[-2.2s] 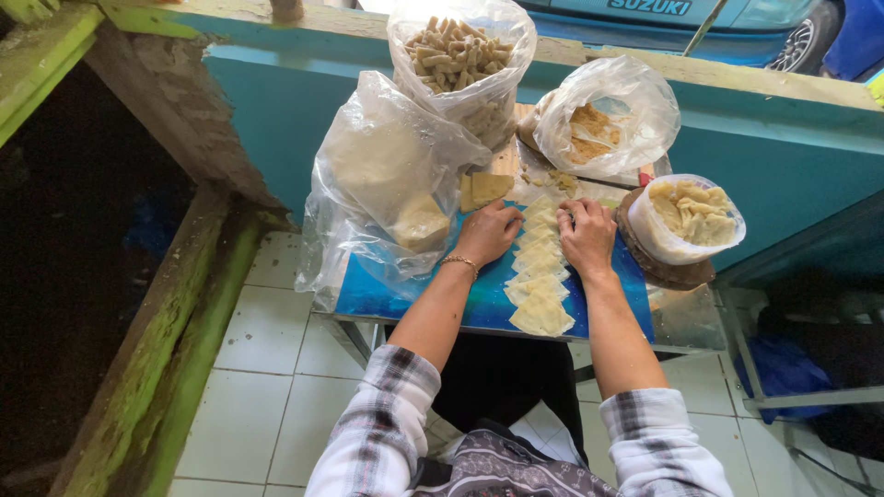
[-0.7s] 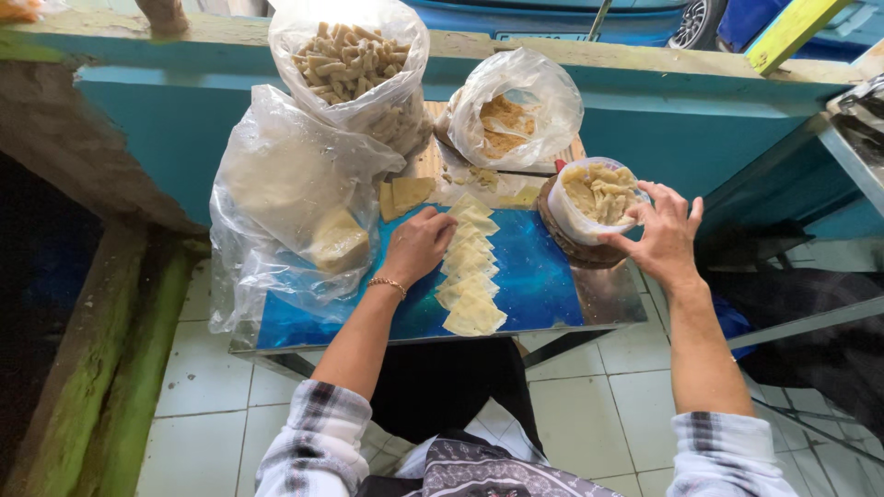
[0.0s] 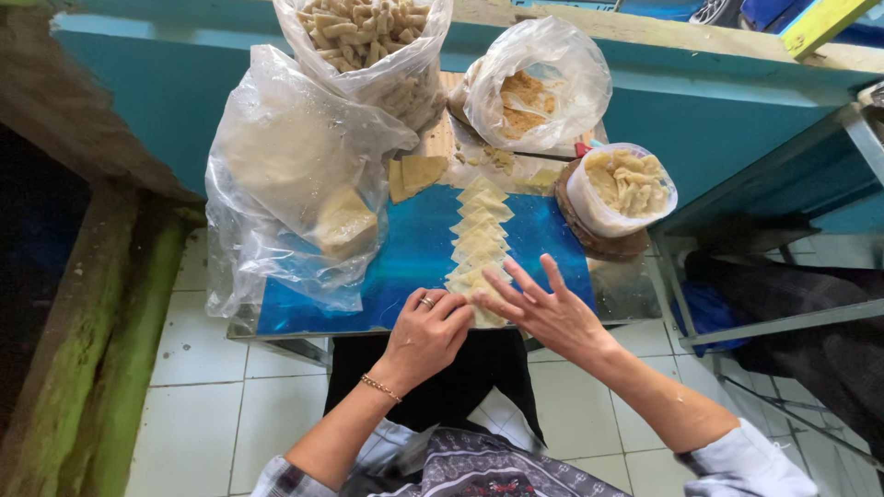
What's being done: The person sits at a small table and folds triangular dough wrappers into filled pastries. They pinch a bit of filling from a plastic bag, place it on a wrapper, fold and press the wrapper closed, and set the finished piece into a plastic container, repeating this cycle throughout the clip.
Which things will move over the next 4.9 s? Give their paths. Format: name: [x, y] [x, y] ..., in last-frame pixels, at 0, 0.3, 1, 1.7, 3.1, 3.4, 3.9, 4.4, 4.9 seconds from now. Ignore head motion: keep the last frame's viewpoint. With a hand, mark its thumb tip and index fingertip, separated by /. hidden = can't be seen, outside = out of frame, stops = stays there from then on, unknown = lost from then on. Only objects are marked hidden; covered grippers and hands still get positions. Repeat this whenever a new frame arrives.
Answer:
small white plastic spoon: [524, 109] [524, 109] [524, 109] [524, 109] [524, 109] [524, 109] [533, 111] [543, 113] [553, 115]
left hand: [468, 322]/[469, 313] [454, 309]/[456, 299] [460, 311]/[457, 300] [457, 215]/[469, 199] [450, 221]/[458, 208] [450, 227]/[453, 213] [446, 276]/[450, 253] [437, 275]/[440, 264] [439, 276]/[441, 268]
right hand: [522, 306]/[475, 293] [515, 266]/[468, 260] [514, 226]/[473, 216] [517, 194]/[484, 177] [521, 190]/[514, 168] [588, 236]/[619, 205] [528, 95]/[536, 89] [524, 88]/[518, 88] [564, 104]/[567, 111]

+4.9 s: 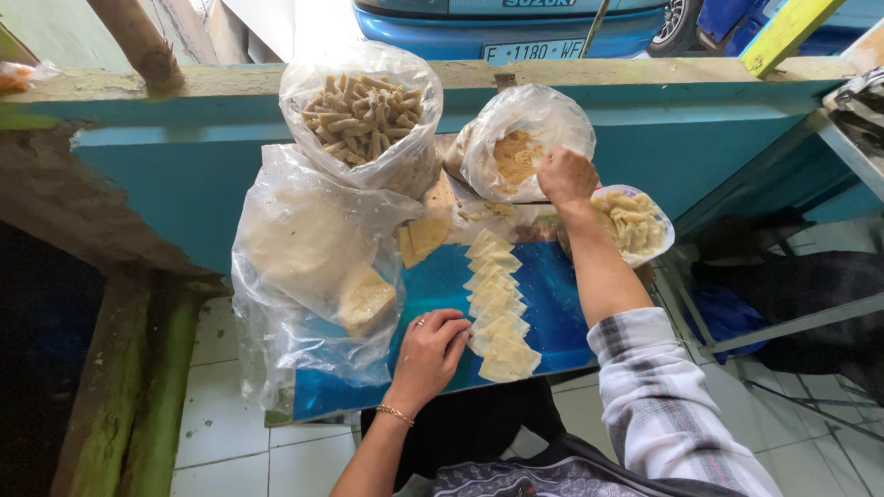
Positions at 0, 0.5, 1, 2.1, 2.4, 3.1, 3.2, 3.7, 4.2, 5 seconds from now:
small white plastic spoon: [540, 162] [527, 324] [524, 355] [536, 307] [545, 191] [527, 170] stops
left hand: [465, 336]/[465, 328] [491, 384]/[488, 363] [511, 386]/[513, 367] [484, 375]/[482, 359] [486, 382]/[476, 368] [489, 375]/[479, 374] [489, 376]/[480, 375] [510, 388]/[502, 370] [499, 375]/[495, 376] [481, 360]/[479, 358]
right hand: [549, 152]/[552, 157] [545, 320]/[541, 315] [540, 351]/[535, 344] [553, 308]/[545, 303] [567, 198]/[564, 196] [536, 363]/[544, 352] [536, 361]/[544, 356] [527, 385]/[534, 365] [512, 382]/[511, 370] [509, 373]/[511, 366]

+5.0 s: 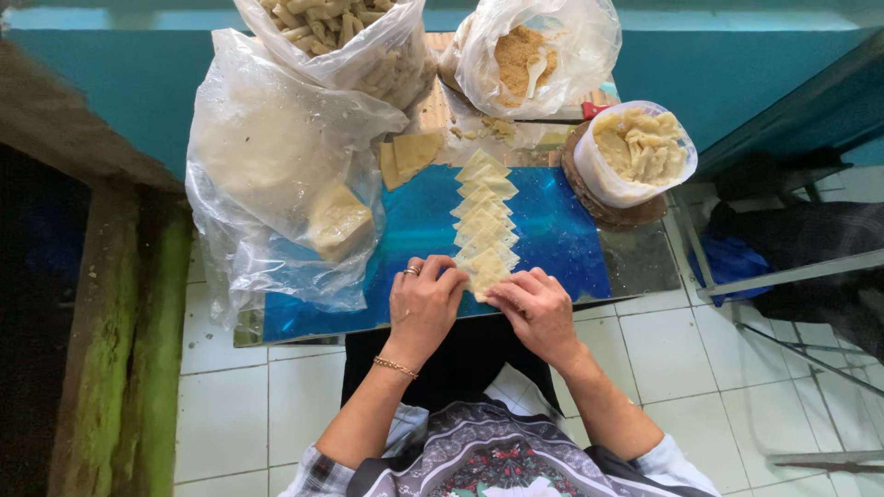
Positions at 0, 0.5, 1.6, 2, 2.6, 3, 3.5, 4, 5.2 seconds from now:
triangular dough wrapper: [483, 289] [489, 293] [485, 299] [486, 300] [486, 304] [488, 301] [483, 303] [406, 203] hidden
left hand: [463, 284]/[460, 282] [459, 282]/[455, 271] [484, 322]/[487, 313] [483, 313]/[476, 310] [479, 316]/[477, 310] [485, 317]/[478, 301] [469, 306]/[471, 296] [376, 225]/[367, 219] [456, 298]/[453, 282]
right hand: [492, 299]/[494, 292] [491, 308]/[494, 303] [491, 307]/[494, 302] [493, 311]/[496, 304] [493, 318]/[498, 306] [492, 311]/[496, 297] [489, 311]/[493, 298] [511, 280]/[509, 265] [498, 268]/[466, 256]

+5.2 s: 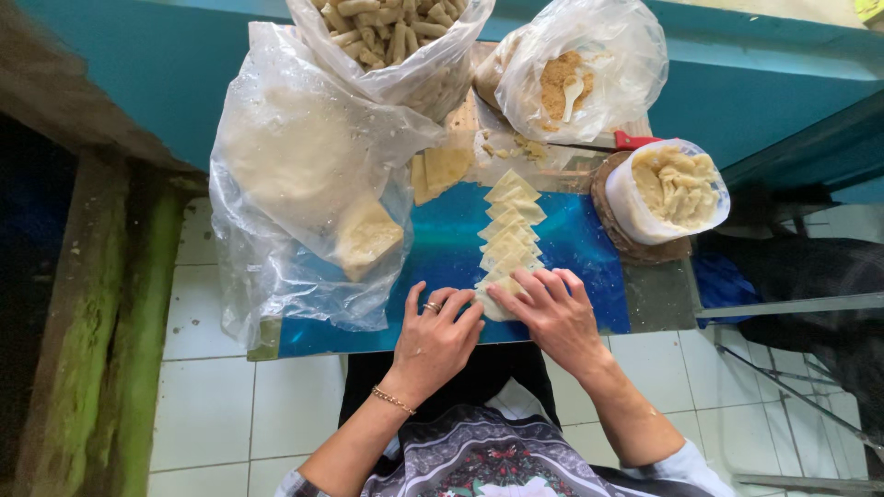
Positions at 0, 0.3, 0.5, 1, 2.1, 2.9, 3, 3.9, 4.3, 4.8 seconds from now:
small white plastic spoon: [572, 94] [572, 94] [572, 94] hidden [553, 169] [505, 305] [505, 306] [547, 174] [565, 116] [565, 116]
left hand: [477, 326]/[476, 309] [483, 327]/[477, 311] [481, 332]/[477, 316] [480, 304]/[476, 301] [481, 290]/[475, 290] [477, 330]/[494, 310] [477, 330]/[495, 308] [468, 321]/[456, 314] [465, 320]/[458, 317] [479, 325]/[475, 309]
right hand: [521, 297]/[491, 284] [556, 260]/[547, 239] [583, 155]/[583, 139] [549, 88]/[569, 77] [578, 183]/[569, 190] [532, 313]/[527, 299] [534, 312]/[528, 297] [556, 106]/[581, 68] [515, 317]/[525, 304] [504, 320]/[514, 306]

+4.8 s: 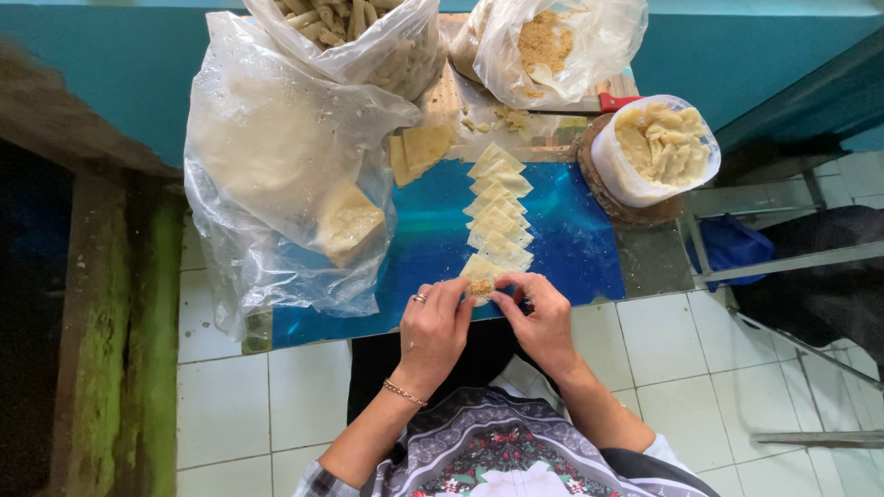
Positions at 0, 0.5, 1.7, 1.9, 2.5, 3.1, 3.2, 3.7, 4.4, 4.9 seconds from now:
left hand: [470, 299]/[465, 283] [470, 302]/[467, 289] [481, 311]/[478, 307] [477, 305]/[473, 302] [486, 297]/[480, 298] [481, 293]/[478, 295] [481, 293]/[477, 295] [476, 295]/[478, 293] [477, 295]/[479, 286] [473, 291]/[478, 281]
right hand: [496, 292]/[505, 277] [497, 285]/[503, 276] [491, 306]/[495, 295] [492, 306]/[493, 299] [497, 303]/[502, 298] [490, 304]/[497, 295] [492, 299]/[497, 293] [493, 294]/[500, 288] [750, 165]/[749, 153] [662, 100]/[645, 87]

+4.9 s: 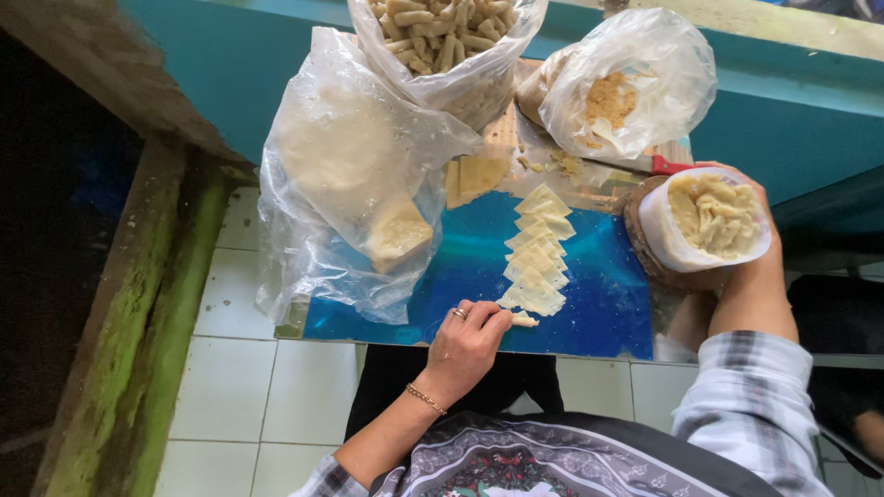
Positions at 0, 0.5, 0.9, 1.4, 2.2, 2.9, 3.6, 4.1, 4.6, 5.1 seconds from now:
red-handled knife: [649, 168] [763, 305] hidden hidden hidden hidden hidden hidden hidden hidden
left hand: [500, 324]/[506, 316] [500, 325]/[506, 317] [500, 324]/[506, 316] [501, 324]/[505, 317] [512, 329]/[508, 325] [513, 326]/[512, 316] [503, 316]/[500, 314] [507, 320]/[503, 317] [510, 323]/[514, 300] [509, 321]/[511, 300]
right hand: [715, 173]/[700, 158] [792, 336]/[816, 328] [567, 456]/[582, 442] [578, 420]/[577, 395] [530, 331]/[536, 313] [522, 328]/[529, 318] outside [684, 261]/[699, 255] [567, 289]/[554, 272] [571, 289]/[546, 272]

